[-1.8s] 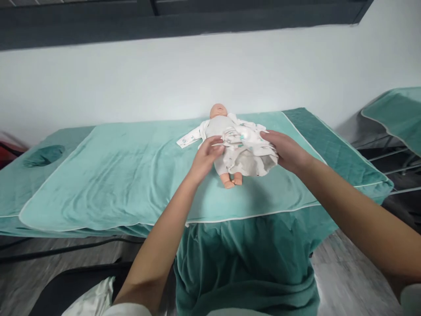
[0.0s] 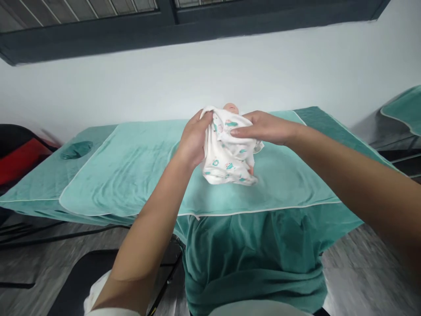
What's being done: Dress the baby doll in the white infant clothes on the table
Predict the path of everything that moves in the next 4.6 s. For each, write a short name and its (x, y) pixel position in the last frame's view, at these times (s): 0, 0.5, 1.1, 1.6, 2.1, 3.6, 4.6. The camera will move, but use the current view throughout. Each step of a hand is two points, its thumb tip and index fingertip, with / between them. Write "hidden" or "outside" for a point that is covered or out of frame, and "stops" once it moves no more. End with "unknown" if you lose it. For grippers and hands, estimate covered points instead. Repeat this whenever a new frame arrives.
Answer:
white patterned baby pants: (228, 147) (228, 155) (227, 154) (230, 158) (240, 158) (243, 173) (246, 161)
left hand: (215, 104)/(218, 117) (227, 117)/(228, 123) (231, 124)/(234, 128) (222, 125)/(230, 127) (245, 145)/(243, 142) (256, 162)/(255, 157) (243, 141)/(245, 138)
right hand: (232, 131)/(239, 125) (230, 142)/(235, 143) (229, 144)/(230, 141) (236, 150)/(232, 155) (257, 132)/(245, 136) (259, 162)/(257, 157) (258, 143)/(258, 146)

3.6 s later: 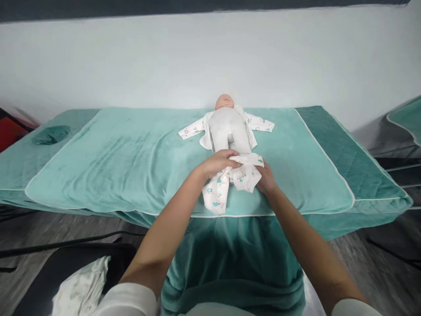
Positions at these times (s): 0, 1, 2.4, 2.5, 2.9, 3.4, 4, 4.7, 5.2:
white patterned baby pants: (232, 177) (237, 162) (228, 155) (227, 154) (229, 153) (227, 152) (231, 152) (233, 154) (241, 169)
left hand: (245, 168)/(245, 161) (235, 141)/(237, 138) (223, 140)/(221, 142) (219, 137)/(218, 140) (228, 146)/(226, 144) (221, 139)/(219, 140) (221, 140)/(222, 140) (225, 142)/(225, 144) (238, 173)/(236, 177)
right hand: (250, 166)/(249, 160) (251, 144)/(251, 147) (226, 137)/(231, 137) (225, 145)/(227, 141) (228, 139)/(231, 139) (225, 147)/(226, 147) (225, 139)/(229, 140) (225, 145)/(225, 145) (233, 159)/(227, 158)

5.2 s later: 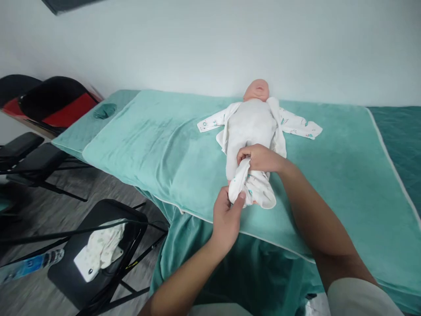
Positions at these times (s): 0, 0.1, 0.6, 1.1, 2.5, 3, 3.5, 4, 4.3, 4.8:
white patterned baby pants: (252, 186) (253, 188) (248, 189) (247, 191) (243, 191) (242, 189) (241, 180) (239, 175) stops
left hand: (245, 192)/(243, 194) (244, 195)/(242, 198) (239, 205)/(236, 204) (242, 204)/(235, 188) (228, 181)/(226, 175) (225, 169)/(232, 169) (225, 147)/(223, 161) (222, 138)/(219, 154) (216, 163)/(214, 163) (235, 194)/(228, 179)
right hand: (246, 170)/(240, 167) (247, 171)/(240, 168) (247, 176)/(243, 175) (246, 177)/(243, 176) (240, 180)/(246, 176) (238, 183)/(243, 177) (241, 172)/(243, 171) (240, 165)/(242, 166) (237, 165)/(240, 166) (236, 163)/(240, 165)

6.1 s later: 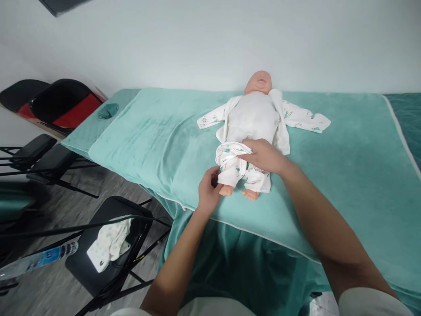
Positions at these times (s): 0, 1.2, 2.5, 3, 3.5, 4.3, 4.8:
left hand: (223, 181)/(220, 168) (221, 141)/(222, 139) (217, 112)/(216, 121) (210, 119)/(209, 120) (201, 123)/(200, 124) (228, 130)/(226, 131) (233, 146)/(233, 146)
right hand: (238, 155)/(242, 156) (243, 150)/(243, 145) (276, 126)/(282, 119) (292, 119)/(299, 119) (310, 135)/(315, 129) (256, 144)/(263, 147) (257, 164)/(259, 161)

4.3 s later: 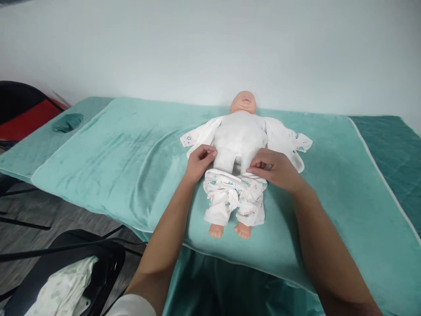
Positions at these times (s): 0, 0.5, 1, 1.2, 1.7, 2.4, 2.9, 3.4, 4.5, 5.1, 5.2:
white patterned baby pants: (235, 197) (233, 199) (233, 196) (234, 194) (233, 193) (233, 192) (233, 190) (235, 189) (238, 174) (236, 177) (236, 178)
left hand: (216, 152)/(213, 152) (222, 171)/(222, 170) (220, 180)/(223, 172) (221, 183)/(225, 175) (231, 177)/(232, 175) (228, 168)/(221, 172) (228, 171)/(217, 175) (220, 157)/(215, 164) (214, 127)/(210, 139) (227, 144)/(218, 141) (226, 144)/(219, 140)
right hand: (247, 170)/(255, 173) (252, 196)/(253, 189) (248, 179)/(251, 178) (244, 170)/(246, 171) (238, 166)/(233, 168) (241, 163)/(242, 165) (243, 158)/(248, 167) (249, 171)/(248, 169) (262, 147)/(269, 140) (260, 143)/(263, 144) (259, 142)/(261, 143)

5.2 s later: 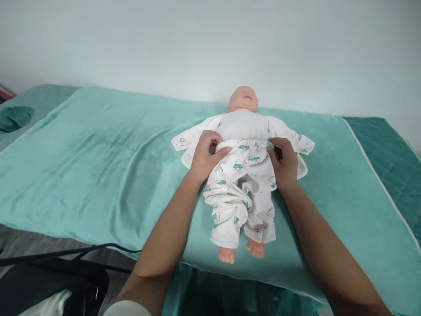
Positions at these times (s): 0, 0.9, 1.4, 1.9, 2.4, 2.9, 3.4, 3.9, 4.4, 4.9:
white patterned baby pants: (240, 186) (241, 182) (243, 180) (242, 176) (241, 179) (239, 183) stops
left hand: (231, 149)/(222, 145) (225, 129)/(216, 133) (223, 129)/(222, 132) (224, 121)/(222, 124) (225, 123)/(221, 130) (221, 141)/(218, 142) (225, 144)/(225, 147) (228, 139)/(230, 142) (221, 139)/(222, 147) (215, 140)/(220, 138)
right hand: (268, 148)/(269, 147) (261, 137)/(264, 140) (259, 130)/(263, 132) (260, 128)/(264, 132) (260, 129)/(262, 132) (266, 152)/(270, 151) (257, 150)/(264, 141) (256, 150)/(264, 138) (259, 152)/(267, 143) (254, 154)/(254, 149)

